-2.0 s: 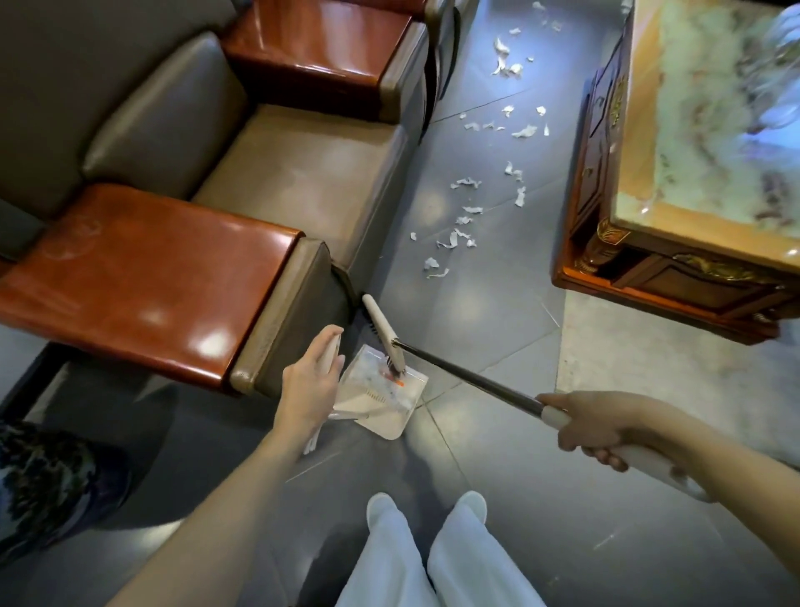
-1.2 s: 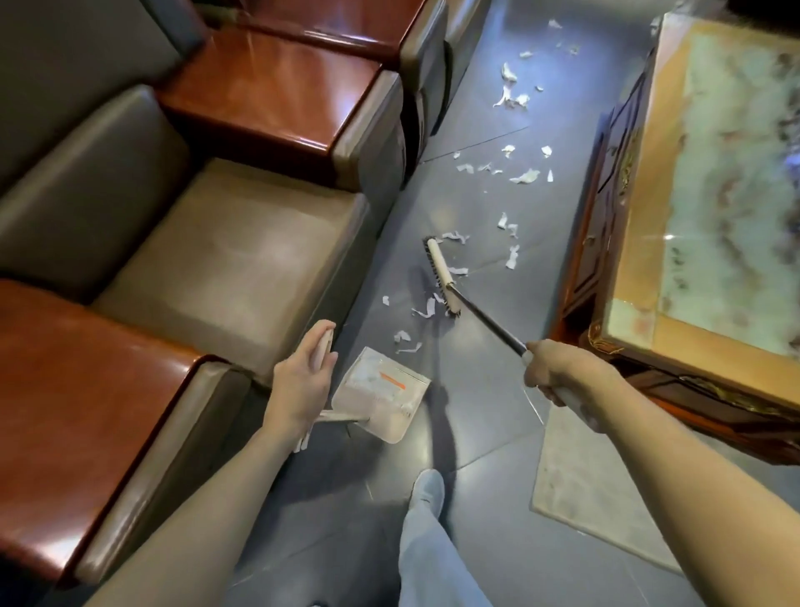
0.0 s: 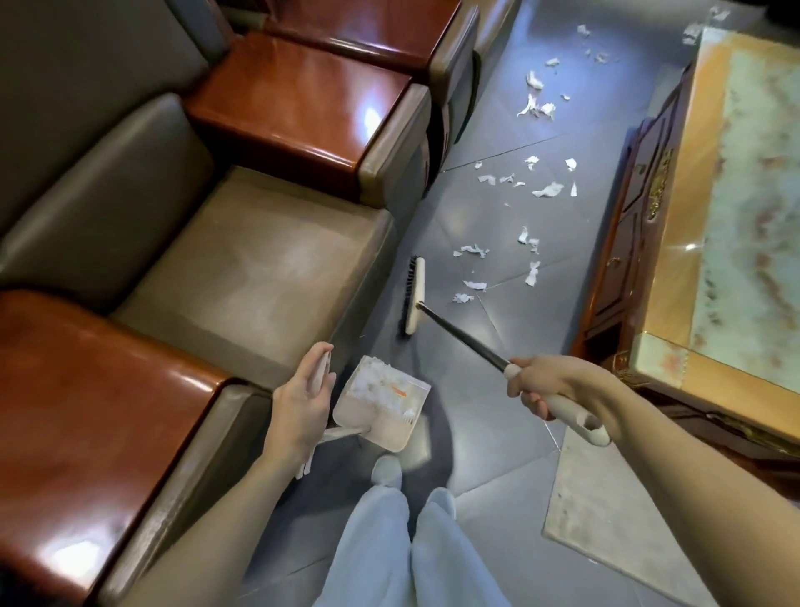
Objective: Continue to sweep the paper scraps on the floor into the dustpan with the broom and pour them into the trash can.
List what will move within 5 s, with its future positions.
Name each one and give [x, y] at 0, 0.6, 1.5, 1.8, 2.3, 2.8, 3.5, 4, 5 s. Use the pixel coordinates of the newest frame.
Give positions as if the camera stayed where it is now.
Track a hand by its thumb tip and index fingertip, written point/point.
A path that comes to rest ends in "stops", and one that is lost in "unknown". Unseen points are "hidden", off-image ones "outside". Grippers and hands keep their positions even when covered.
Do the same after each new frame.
long-handled broom: [465, 338] [397, 440] [529, 276] [546, 231] [522, 271] [508, 289] [517, 287] [565, 177] [642, 153]
long-handled beige dustpan: [380, 405] [325, 442] [426, 311] [468, 266] [451, 280] [413, 314] [429, 279] [492, 196] [551, 158]
pile of white paper scraps: [384, 390] [320, 431] [430, 302] [471, 258] [454, 273] [417, 306] [432, 267] [494, 189] [555, 150]
left hand: [331, 374]/[333, 350] [299, 389]/[302, 362] [402, 266]/[409, 242] [437, 223]/[440, 201] [397, 246]/[408, 226] [361, 279]/[373, 253] [403, 237]/[408, 214] [460, 162]/[465, 139] [536, 117]/[541, 99]
right hand: [514, 394]/[501, 377] [451, 512]/[440, 488] [573, 334]/[560, 312] [592, 271]/[580, 262] [585, 310]/[560, 297] [561, 337]/[543, 319] [583, 343]/[563, 318] [612, 211]/[595, 205] [703, 190]/[682, 176]

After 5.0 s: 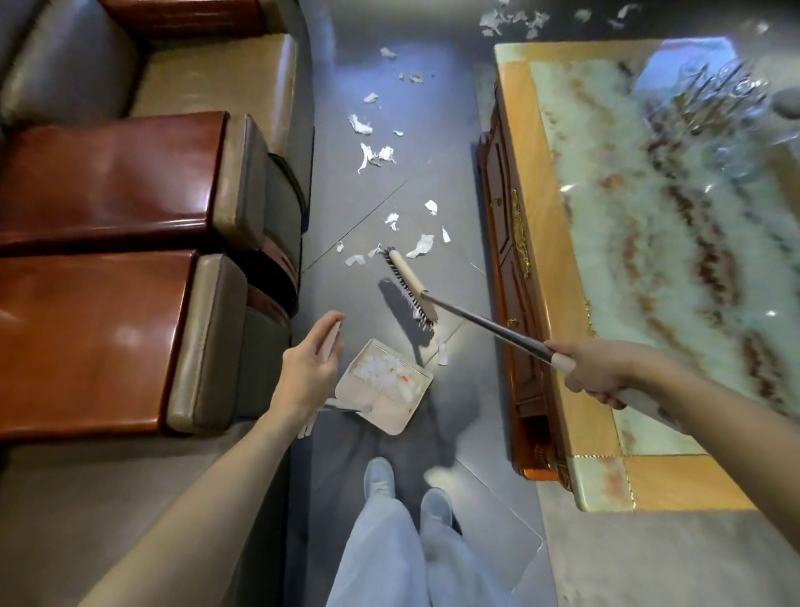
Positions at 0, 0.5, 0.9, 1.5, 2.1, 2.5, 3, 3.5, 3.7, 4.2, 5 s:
long-handled broom: [485, 324] [467, 359] [477, 337] [407, 345] [458, 192] [477, 148] [439, 148] [432, 128] [407, 149] [425, 135] [396, 156]
long-handled beige dustpan: [382, 388] [400, 355] [384, 358] [346, 340] [377, 215] [395, 181] [383, 171] [343, 172] [338, 170] [333, 173] [327, 178]
pile of white paper scraps: [384, 374] [400, 342] [385, 342] [349, 328] [381, 204] [397, 173] [384, 164] [346, 164] [341, 163] [335, 165] [328, 169]
left hand: [341, 341]/[338, 311] [383, 299]/[389, 273] [357, 303]/[359, 277] [325, 272]/[328, 249] [343, 179]/[346, 156] [354, 149]/[353, 129] [335, 152]/[331, 134] [296, 163]/[295, 146] [294, 160]/[292, 143] [294, 160]/[291, 139] [284, 168]/[280, 142]
right hand: [570, 379]/[540, 339] [525, 415]/[505, 382] [549, 397]/[526, 360] [471, 387]/[447, 355] [512, 219]/[494, 202] [516, 171]/[503, 167] [490, 163]/[474, 156] [470, 138]/[460, 138] [454, 159]/[436, 157] [474, 148]/[461, 140] [446, 161]/[429, 159]

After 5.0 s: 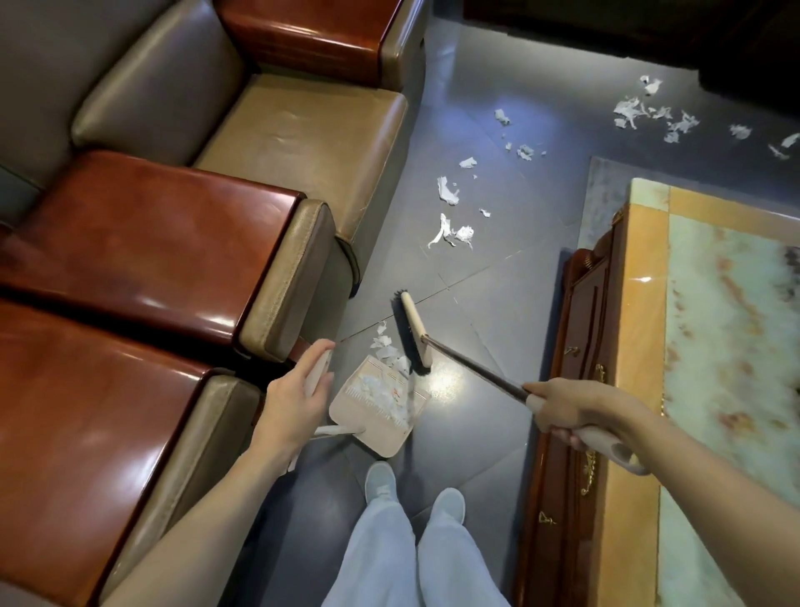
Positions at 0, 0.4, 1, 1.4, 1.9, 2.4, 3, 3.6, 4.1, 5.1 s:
long-handled broom: [476, 369] [434, 336] [418, 421] [466, 399] [419, 428] [509, 309] [586, 146] [594, 68] outside outside
long-handled beige dustpan: [378, 408] [348, 416] [341, 427] [357, 423] [361, 411] [433, 298] [518, 169] [527, 47] outside outside
pile of white paper scraps: [382, 394] [351, 400] [346, 412] [366, 409] [372, 393] [430, 280] [520, 157] [532, 35] outside outside
left hand: [328, 373]/[334, 344] [288, 385]/[293, 355] [303, 372]/[309, 346] [309, 367]/[319, 343] [321, 350]/[332, 327] [388, 255]/[398, 230] [470, 134]/[481, 109] [498, 20]/outside outside outside
right hand: [541, 425]/[518, 385] [491, 382]/[470, 359] [496, 477]/[464, 432] [548, 477]/[512, 415] [485, 495]/[451, 450] [574, 367]/[546, 328] [648, 183]/[617, 167] [657, 93]/[624, 83] outside outside

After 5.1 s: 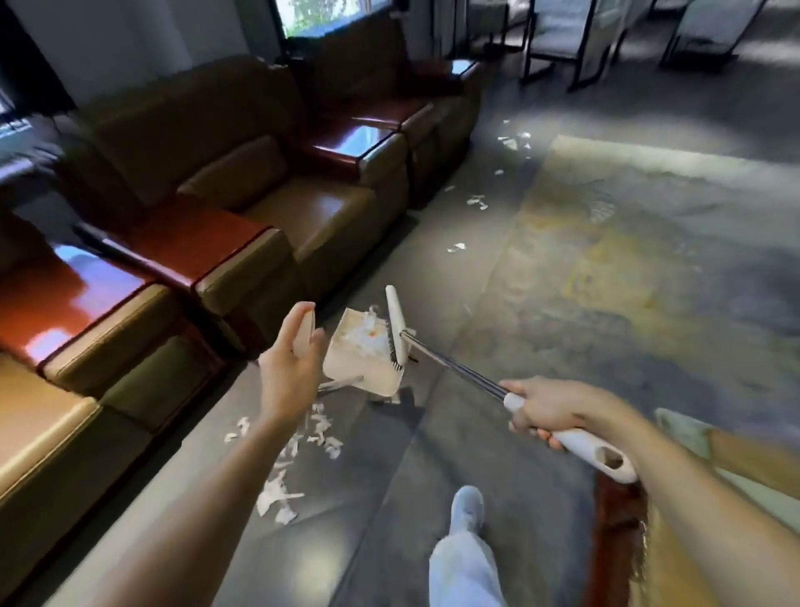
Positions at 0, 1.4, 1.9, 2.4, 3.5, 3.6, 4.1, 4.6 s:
long-handled broom: [456, 368] [548, 62] [557, 33] [567, 15] outside outside outside outside
long-handled beige dustpan: [364, 354] [521, 52] [533, 23] [548, 9] outside outside outside outside
pile of white paper scraps: [368, 337] [523, 45] [535, 18] [549, 5] outside outside outside outside
left hand: [319, 327]/[309, 301] [512, 44]/[510, 31] [526, 16]/[524, 6] outside outside outside outside outside
right hand: [513, 426]/[491, 393] [557, 72]/[554, 69] [565, 37]/[564, 38] [573, 20]/[570, 22] outside/[526, 0] outside outside [470, 1]/[466, 4]

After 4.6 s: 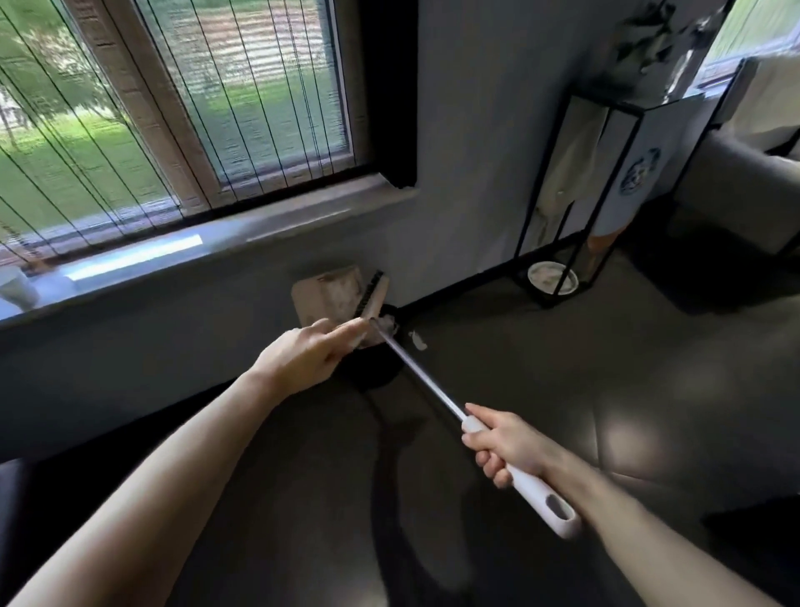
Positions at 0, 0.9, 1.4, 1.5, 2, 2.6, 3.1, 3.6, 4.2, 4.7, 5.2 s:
long-handled broom: [420, 372] [502, 366] [472, 374] [470, 375] [476, 379] [475, 398] [475, 415] [473, 410] [495, 455] [490, 441] [487, 442]
long-handled beige dustpan: [328, 298] [386, 308] [370, 295] [361, 294] [366, 293] [363, 281] [376, 309] [357, 291] [377, 308] [374, 292] [381, 318]
pile of white paper scraps: [344, 295] [377, 316] [361, 304] [355, 311] [361, 317] [369, 327] stops
left hand: [347, 348]/[369, 319] [407, 388]/[377, 370] [377, 408]/[357, 375] [380, 416]/[356, 384] [391, 419]/[365, 384] [387, 401]/[360, 368] [398, 442]/[377, 404] [380, 417]/[352, 380] [414, 444]/[393, 415] [397, 387]/[369, 356] [412, 433]/[387, 405]
right hand: [462, 443]/[463, 402] [544, 445]/[543, 401] [517, 444]/[513, 405] [516, 447]/[512, 407] [522, 450]/[517, 409] [521, 465]/[516, 424] [525, 483]/[518, 443] [522, 478]/[514, 435] [553, 539]/[544, 488] [550, 514]/[538, 466] [544, 521]/[534, 474]

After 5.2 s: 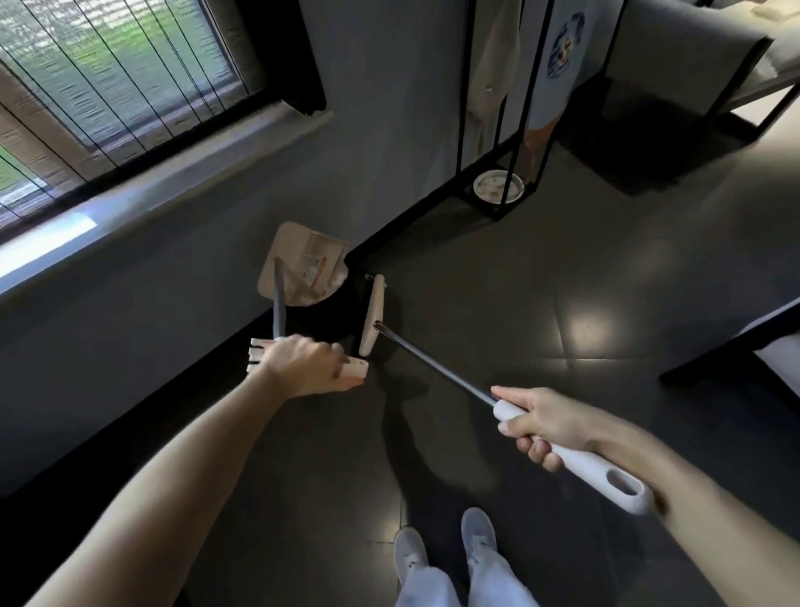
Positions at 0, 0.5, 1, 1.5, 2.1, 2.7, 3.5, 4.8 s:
long-handled broom: [438, 365] [439, 346] [540, 561] outside outside outside outside hidden
long-handled beige dustpan: [302, 264] [243, 277] outside outside outside outside hidden hidden
left hand: [363, 375]/[333, 353] [277, 355]/[234, 319] outside unknown
right hand: [502, 426]/[489, 383] [505, 405]/[491, 359] [649, 584]/[578, 515] outside outside outside outside outside

